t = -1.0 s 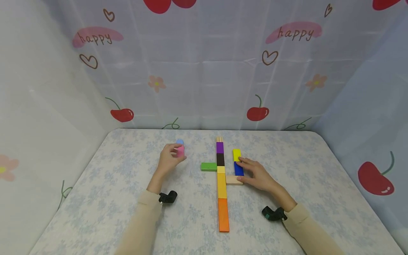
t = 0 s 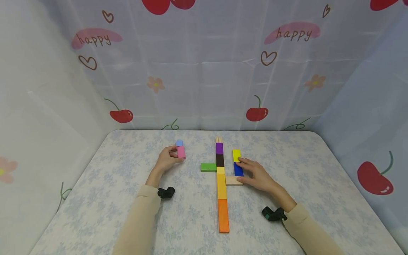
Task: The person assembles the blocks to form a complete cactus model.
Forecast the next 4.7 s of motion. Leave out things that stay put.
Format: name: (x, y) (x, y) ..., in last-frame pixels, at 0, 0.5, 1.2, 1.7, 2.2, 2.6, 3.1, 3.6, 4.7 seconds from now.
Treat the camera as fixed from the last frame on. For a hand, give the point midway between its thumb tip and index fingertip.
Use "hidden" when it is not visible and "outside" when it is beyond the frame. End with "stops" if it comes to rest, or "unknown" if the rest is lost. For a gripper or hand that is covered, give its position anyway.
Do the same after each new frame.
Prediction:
pink rectangular block: (181, 152) (181, 152) (182, 153) (190, 151) (201, 152) (203, 155) stops
left hand: (182, 153) (182, 152) (181, 152) (190, 150) (200, 152) (202, 154) stops

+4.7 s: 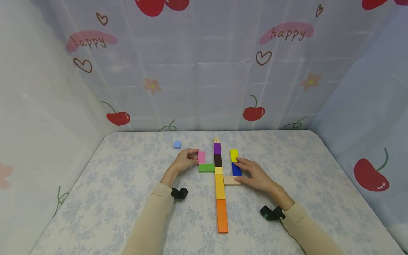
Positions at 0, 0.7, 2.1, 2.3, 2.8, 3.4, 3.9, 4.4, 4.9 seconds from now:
small light blue block: (177, 145) (177, 145) (178, 145) (178, 145) (179, 146) (196, 140) (200, 143) (201, 147) (201, 147)
left hand: (200, 156) (179, 142) (178, 144) (177, 144) (179, 145) (196, 140) (200, 142) (201, 145) (201, 146)

